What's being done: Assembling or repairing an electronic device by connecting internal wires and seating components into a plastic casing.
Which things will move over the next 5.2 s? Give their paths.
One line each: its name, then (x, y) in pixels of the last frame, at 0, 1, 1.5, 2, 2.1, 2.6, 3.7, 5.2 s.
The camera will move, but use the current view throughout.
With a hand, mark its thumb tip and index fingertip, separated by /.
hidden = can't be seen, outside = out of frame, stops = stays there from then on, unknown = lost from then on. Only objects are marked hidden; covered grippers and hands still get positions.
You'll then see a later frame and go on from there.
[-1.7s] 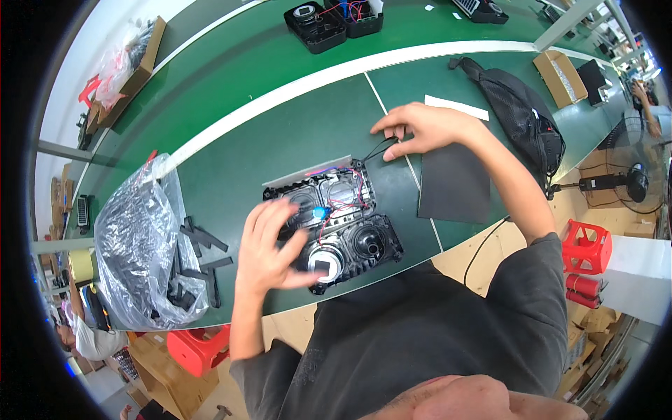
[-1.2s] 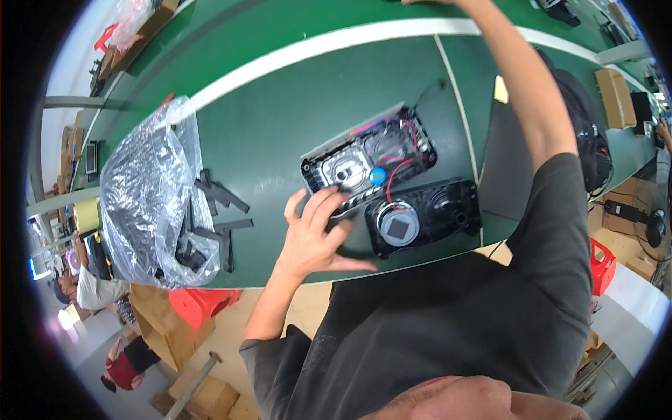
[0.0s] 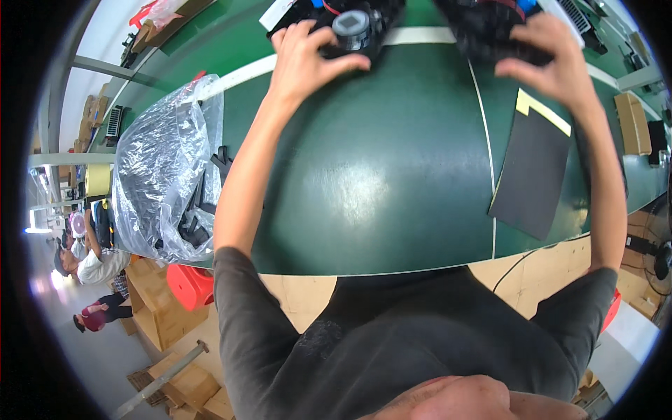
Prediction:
open black speaker casing with wires: (488, 21) (389, 208) (393, 212) (393, 213) (393, 214) (396, 212) (396, 211) (397, 205)
left hand: (357, 68)/(330, 46) (378, 275)/(377, 203) (417, 152)/(425, 143) (420, 149)/(432, 130) (414, 149)/(425, 131) (409, 153)/(421, 142) (408, 155)/(429, 148) (423, 192)/(429, 173)
right hand: (504, 72)/(517, 37) (432, 199)/(435, 175) (435, 187)/(446, 162) (448, 154)/(444, 145) (448, 153)/(442, 145) (448, 151)/(439, 143) (454, 183)/(455, 170) (535, 119)/(536, 101)

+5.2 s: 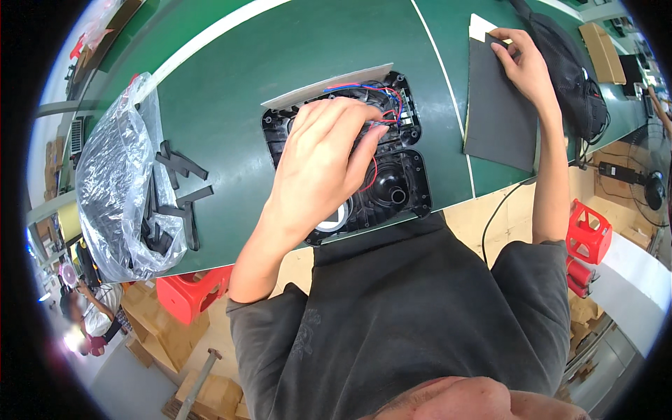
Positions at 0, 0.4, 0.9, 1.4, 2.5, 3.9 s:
small black foam tape strip: (495, 39) (495, 39) (497, 44) (501, 42) (396, 123) (387, 121)
left hand: (376, 134)/(378, 111) (374, 130)/(373, 119) (376, 130)/(370, 124) (375, 130)/(368, 130) (372, 131)/(371, 126) (367, 129)/(367, 123)
right hand: (495, 47)/(492, 29) (495, 47)/(494, 33) (495, 48)/(495, 39) (497, 44)/(506, 38) (414, 124)/(409, 113) (394, 127)/(387, 112)

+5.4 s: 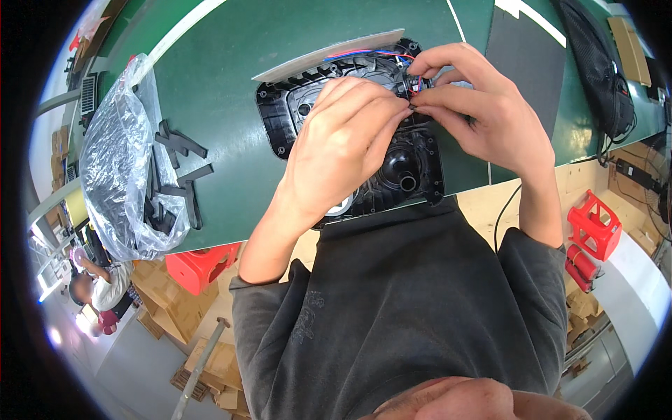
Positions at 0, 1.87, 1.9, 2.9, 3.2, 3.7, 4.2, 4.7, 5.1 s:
black strap loop: hidden hidden hidden hidden (435, 73) (427, 57) stops
left hand: (397, 114)/(400, 104) (388, 71)/(370, 65) (391, 70)/(371, 64) (363, 129)/(356, 129) (390, 101)/(394, 72) (389, 89)/(396, 68) (386, 82)/(390, 66) stops
right hand: (427, 109)/(423, 100) (422, 85)/(417, 68) (423, 83)/(421, 67) (433, 75)/(409, 38) (442, 53)/(426, 29) (420, 34)/(405, 22) (432, 62)/(413, 40) (438, 65)/(416, 33) (439, 62)/(417, 32)

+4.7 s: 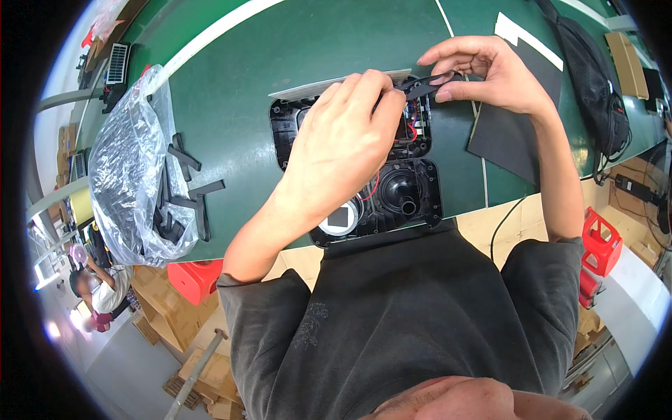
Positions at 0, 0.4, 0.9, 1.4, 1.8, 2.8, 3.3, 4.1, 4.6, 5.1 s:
open black speaker casing with wires: (359, 161) (359, 161) (359, 161) (359, 161) (364, 159) (364, 163) (360, 159) (296, 82) outside outside
black strap loop: (428, 86) (428, 85) (425, 80) (429, 79) (449, 76) (452, 70) (428, 88) outside hidden hidden
left hand: (389, 110)/(393, 98) (391, 109)/(393, 98) (390, 110)/(391, 97) (391, 113)/(400, 91) (404, 125)/(422, 86) (406, 161)/(415, 101) (337, 256)/(318, 184) (335, 160)/(293, 127) outside (122, 56)/(120, 68)
right hand: (439, 95)/(420, 65) (441, 93)/(421, 64) (434, 82)/(425, 70) (435, 85)/(428, 74) (460, 75)/(452, 65) (466, 70)/(448, 48) (436, 354)/(456, 358) (510, 103)/(525, 110) (487, 101)/(502, 107) (490, 109)/(507, 117)

